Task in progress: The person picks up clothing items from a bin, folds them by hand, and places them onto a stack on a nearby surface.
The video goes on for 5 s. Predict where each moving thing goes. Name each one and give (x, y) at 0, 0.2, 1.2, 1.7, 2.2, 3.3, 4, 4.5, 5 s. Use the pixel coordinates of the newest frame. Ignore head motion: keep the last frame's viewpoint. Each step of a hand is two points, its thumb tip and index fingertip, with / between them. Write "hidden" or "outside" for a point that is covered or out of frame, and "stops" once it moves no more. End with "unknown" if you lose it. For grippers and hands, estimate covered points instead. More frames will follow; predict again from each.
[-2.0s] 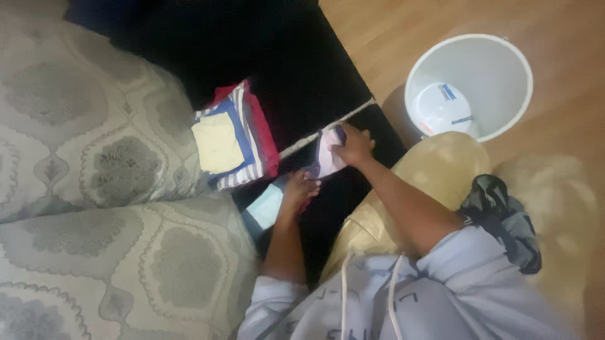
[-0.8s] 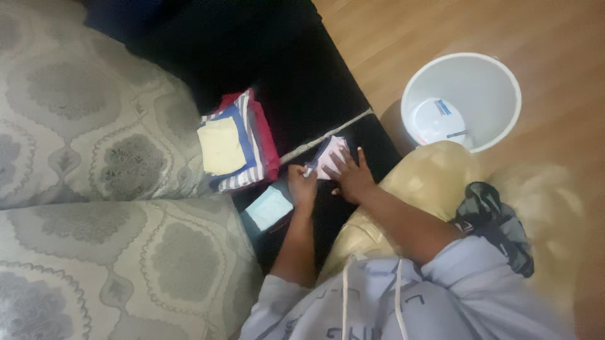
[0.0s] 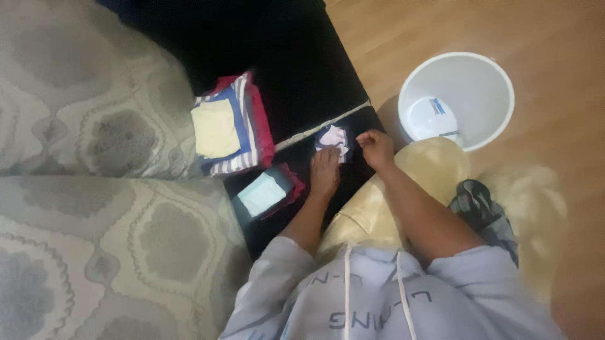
pale pink underwear with navy trim: (333, 143) (336, 143) (270, 203) (266, 208) stops
gray-blue underwear with dark trim: (497, 225) (497, 225) (497, 225) (497, 225) (497, 225) (497, 225) (474, 219) (524, 150) (427, 166)
left hand: (337, 165)/(337, 150) (328, 156)/(328, 146) (273, 194)/(273, 185) (259, 209)/(264, 197) (258, 211)/(267, 214) (399, 205)/(398, 184) (441, 240)/(429, 236) (457, 213)/(439, 158) (370, 177)/(390, 146)
right hand: (364, 143)/(360, 141) (358, 149)/(359, 131) (352, 156)/(348, 163) (354, 157)/(351, 167) (359, 153)/(355, 165) (550, 182)/(525, 178) (481, 209)/(482, 199) (565, 164)/(572, 149) (491, 157)/(496, 144)

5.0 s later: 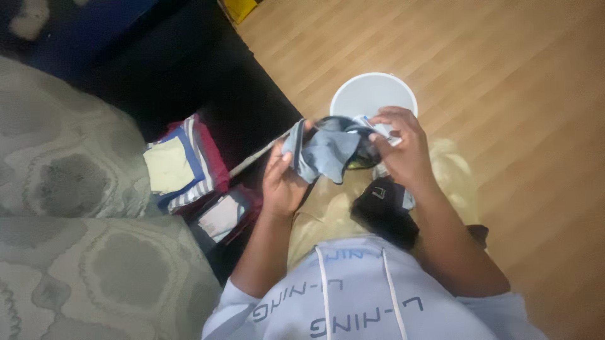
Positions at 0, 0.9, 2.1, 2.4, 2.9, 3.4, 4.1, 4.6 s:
gray-blue underwear with dark trim: (333, 147) (331, 152) (324, 164) (318, 160) (284, 154) (220, 175) (277, 168) (291, 154)
left hand: (289, 156)/(300, 133) (287, 153)/(286, 151) (283, 167)/(276, 135) (266, 157)/(265, 137) (195, 137)/(192, 122) (120, 174)/(114, 177) (242, 126)/(239, 129) (260, 166)/(254, 159)
right hand: (378, 138)/(377, 128) (366, 147)/(371, 120) (368, 154)/(363, 143) (368, 161)/(364, 151) (358, 158)/(355, 138) (321, 168)/(305, 168) (312, 159)/(318, 156) (333, 148)/(334, 138)

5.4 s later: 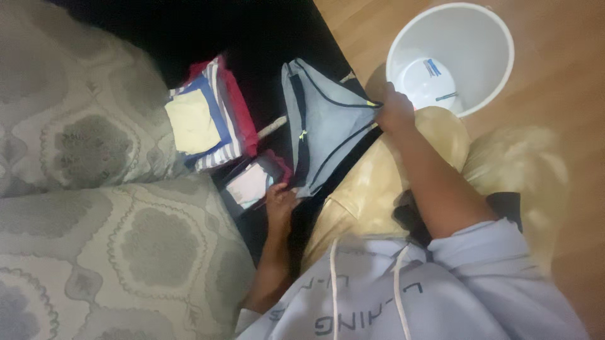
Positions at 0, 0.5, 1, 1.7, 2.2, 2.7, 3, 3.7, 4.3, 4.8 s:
gray-blue underwear with dark trim: (326, 123) (323, 122) (326, 122) (325, 118) (322, 105) (331, 89) (327, 98) stops
left hand: (293, 191)/(285, 186) (292, 195)/(282, 187) (289, 154)/(284, 151) (301, 181)/(302, 175) (294, 79)/(293, 80) (301, 80)/(303, 79) (288, 68)/(293, 62) (281, 72)/(279, 67) (280, 70)/(281, 66) (274, 72)/(272, 69)
right hand: (382, 111)/(387, 90) (380, 109)/(384, 92) (383, 113)/(388, 99) (383, 111)/(386, 99) (379, 108)/(382, 93) (321, 108)/(318, 98) (325, 126)/(318, 116) (325, 127)/(316, 116) (326, 131)/(315, 119) (326, 138)/(315, 134)

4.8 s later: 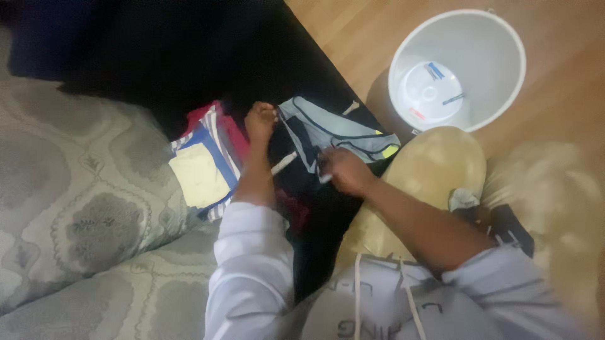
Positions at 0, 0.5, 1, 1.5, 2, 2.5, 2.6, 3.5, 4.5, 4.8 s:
gray-blue underwear with dark trim: (329, 135) (339, 152) (336, 156) (337, 153) (335, 152) (336, 152) (337, 153) (334, 152) (340, 166) (338, 164)
left hand: (270, 111)/(267, 108) (303, 179)/(300, 173) (330, 191)/(320, 191) (324, 187)/(317, 190) (311, 170)/(309, 168) (306, 155)/(302, 158) (304, 157)/(300, 159) (282, 117)/(274, 116) (332, 239)/(326, 242) (348, 238)/(341, 230)
right hand: (336, 176)/(323, 174) (342, 238)/(336, 227) (356, 203)/(342, 186) (362, 210)/(342, 186) (341, 188)/(336, 169) (341, 183)/(336, 150) (341, 182)/(336, 148) (341, 181)/(339, 142) (378, 202)/(354, 191) (378, 177)/(370, 176)

